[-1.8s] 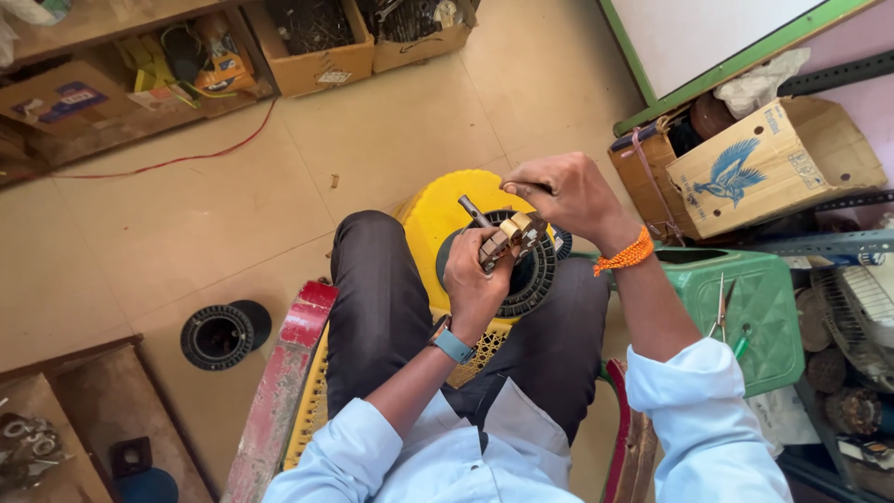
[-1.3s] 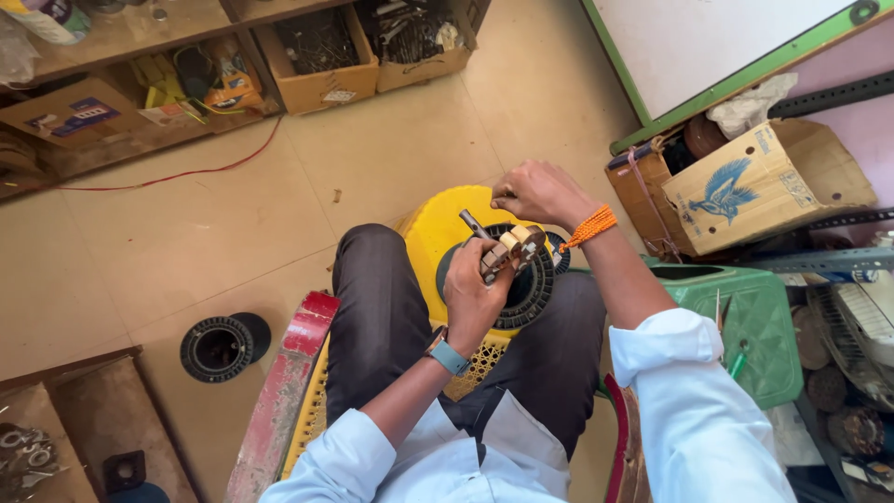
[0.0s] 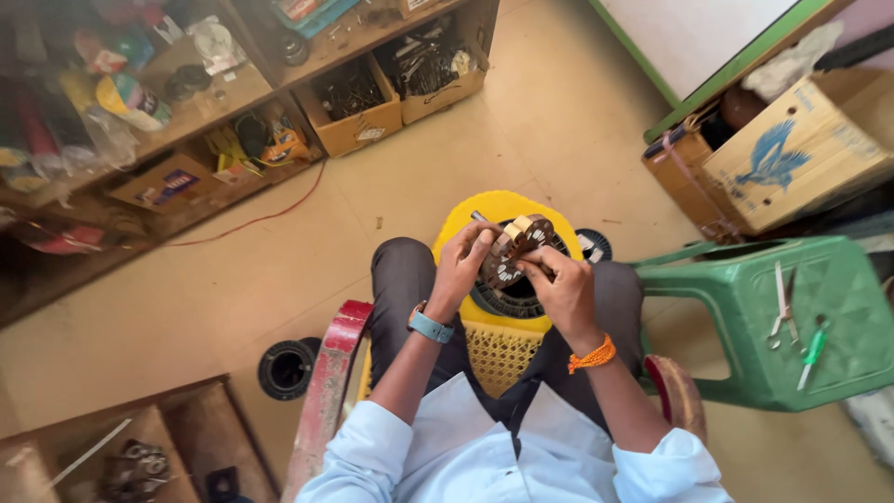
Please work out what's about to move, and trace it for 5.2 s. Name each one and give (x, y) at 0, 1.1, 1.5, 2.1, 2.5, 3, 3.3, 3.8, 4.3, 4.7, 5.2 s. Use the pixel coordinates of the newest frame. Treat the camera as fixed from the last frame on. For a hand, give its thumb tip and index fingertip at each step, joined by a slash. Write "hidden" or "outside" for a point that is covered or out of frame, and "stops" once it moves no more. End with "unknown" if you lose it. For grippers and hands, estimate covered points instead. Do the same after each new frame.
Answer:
round motor stator with metal shaft: (515, 250) (523, 269) (529, 269) (531, 274) (525, 267) (522, 265) (520, 263) (522, 260) (528, 268) stops
left hand: (493, 237)/(498, 231) (525, 278)/(518, 254) (530, 279)/(522, 254) (513, 243)/(511, 231) (522, 236)/(521, 231) (515, 230)/(517, 221) (532, 276)/(523, 242) (529, 269)/(518, 241) (503, 232)/(514, 235) (516, 244)/(514, 235) (514, 242)/(520, 234)
right hand: (520, 262)/(526, 259) (609, 242)/(608, 237) (556, 198)/(561, 197) (531, 222)/(542, 217) (552, 269)/(558, 272) (520, 307)/(523, 310) (541, 318)/(544, 317) (557, 217)/(557, 209) (506, 219)/(507, 212) (537, 253)/(544, 244) (519, 307)/(522, 307)

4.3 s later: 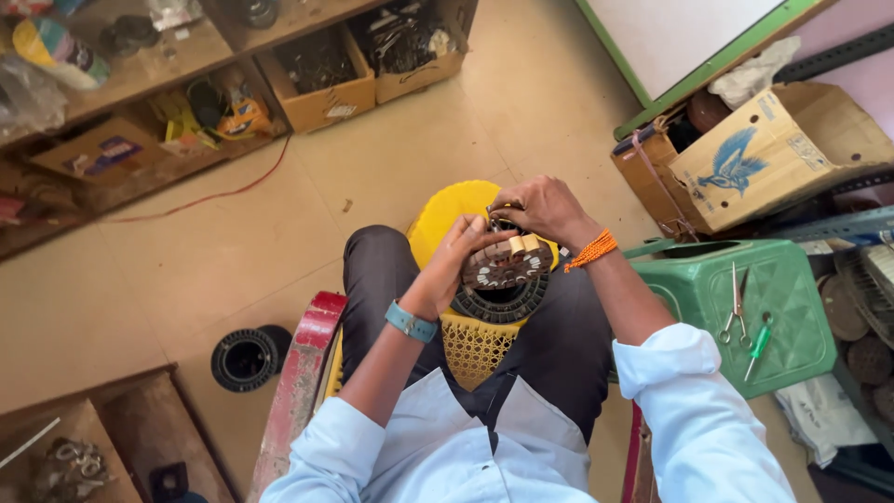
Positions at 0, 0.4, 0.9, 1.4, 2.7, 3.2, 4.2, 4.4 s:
left hand: (484, 224)/(494, 227) (496, 235)/(494, 227) (495, 234)/(501, 226) (508, 261)/(495, 238) (499, 228)/(507, 214) (499, 253)/(502, 233) (514, 256)/(496, 239) (515, 260)/(500, 239)
right hand: (487, 210)/(488, 202) (520, 247)/(527, 238) (496, 300)/(499, 300) (582, 270)/(582, 266) (525, 213)/(533, 208) (528, 275)/(534, 269) (528, 205)/(532, 200) (512, 210)/(517, 201)

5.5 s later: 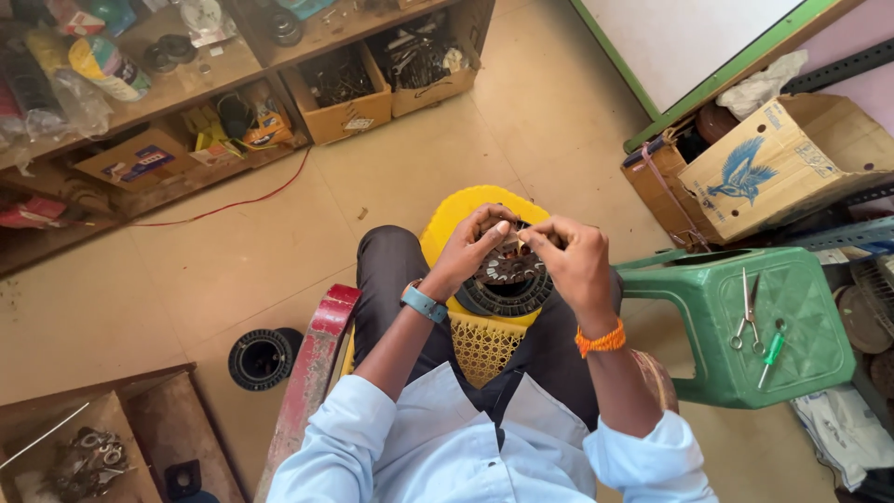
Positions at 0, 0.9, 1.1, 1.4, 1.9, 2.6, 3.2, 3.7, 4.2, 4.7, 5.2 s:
left hand: (506, 222)/(514, 218) (521, 268)/(509, 229) (519, 263)/(509, 237) (518, 262)/(505, 240) (529, 265)/(515, 243) (517, 233)/(515, 228) (527, 278)/(515, 237) (518, 258)/(506, 239) (521, 268)/(513, 244) (512, 232)/(511, 222) (509, 228)/(511, 218)
right hand: (527, 231)/(533, 236) (514, 293)/(521, 303) (561, 294)/(561, 293) (580, 224)/(581, 222) (545, 195)/(549, 195) (548, 240)/(555, 237) (515, 312)/(520, 309) (557, 224)/(561, 222) (517, 214)/(525, 206) (530, 217)/(539, 214) (520, 307)/(523, 310)

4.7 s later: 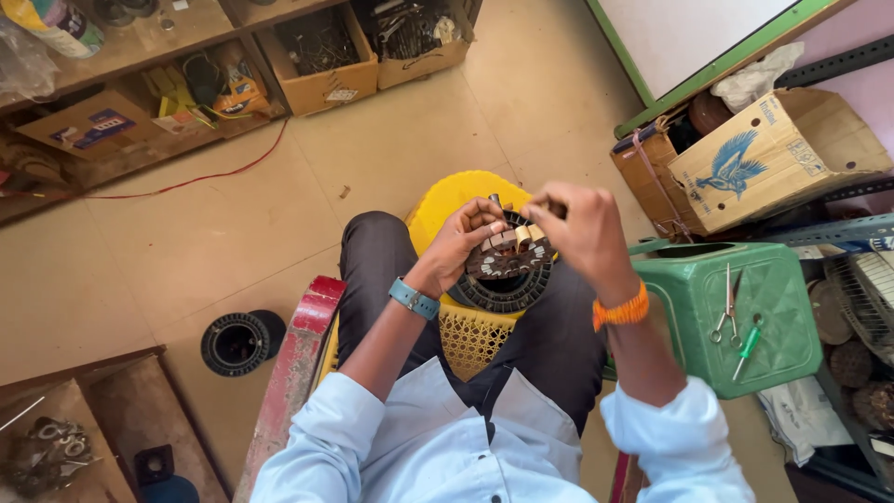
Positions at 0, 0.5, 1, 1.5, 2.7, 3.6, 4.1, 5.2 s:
left hand: (505, 221)/(505, 210) (504, 218)/(505, 207) (517, 251)/(502, 229) (524, 254)/(511, 228) (507, 216)/(511, 207) (516, 251)/(504, 230) (494, 216)/(494, 202) (520, 251)/(506, 228)
right hand: (526, 207)/(536, 205) (511, 299)/(513, 302) (581, 243)/(583, 239) (528, 198)/(533, 193) (510, 288)/(512, 290) (548, 183)/(549, 179) (502, 197)/(505, 190) (574, 282)/(576, 281)

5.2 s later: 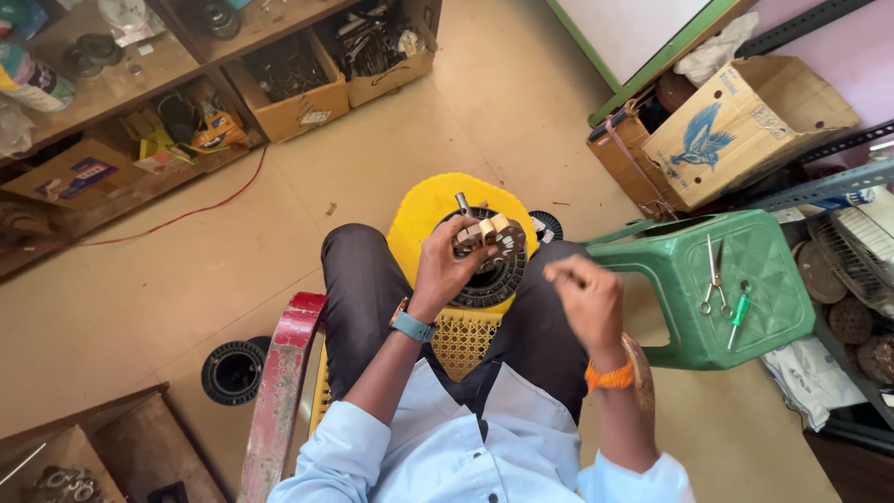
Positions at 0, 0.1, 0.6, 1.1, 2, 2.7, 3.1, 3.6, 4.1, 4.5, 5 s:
left hand: (495, 248)/(479, 226) (493, 249)/(477, 229) (500, 252)/(485, 230) (482, 226)/(481, 211) (478, 215)/(480, 208) (486, 245)/(469, 231) (493, 250)/(474, 236) (460, 214)/(464, 214) (473, 225)/(471, 216) (474, 205)/(472, 191) (473, 219)/(479, 211)
right hand: (551, 271)/(554, 270) (556, 230)/(561, 231) (492, 189)/(495, 179) (515, 208)/(518, 208) (486, 304)/(487, 302) (540, 193)/(540, 187) (483, 174)/(486, 169) (469, 184)/(469, 181) (500, 264)/(503, 263) (500, 274)/(494, 282) (476, 314)/(474, 318)

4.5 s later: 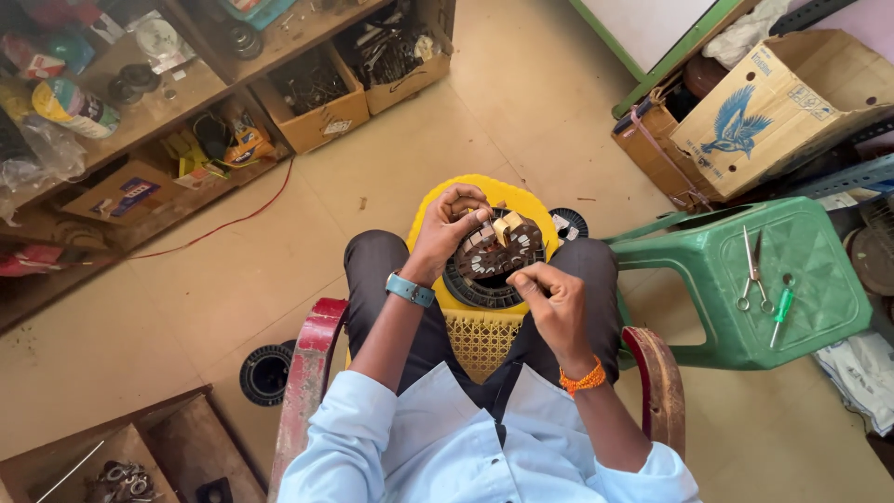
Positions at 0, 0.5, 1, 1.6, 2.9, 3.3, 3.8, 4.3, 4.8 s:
left hand: (489, 207)/(487, 193) (489, 221)/(495, 213) (512, 252)/(486, 217) (518, 261)/(496, 232) (515, 262)/(491, 243) (490, 222)/(466, 194) (508, 218)/(513, 210) (493, 222)/(496, 192) (486, 225)/(488, 210)
right hand: (518, 275)/(512, 283) (497, 316)/(495, 319) (572, 285)/(570, 285) (543, 324)/(543, 321) (496, 199)/(495, 197) (470, 177)/(471, 173) (538, 234)/(537, 230) (512, 273)/(509, 278) (498, 273)/(500, 272)

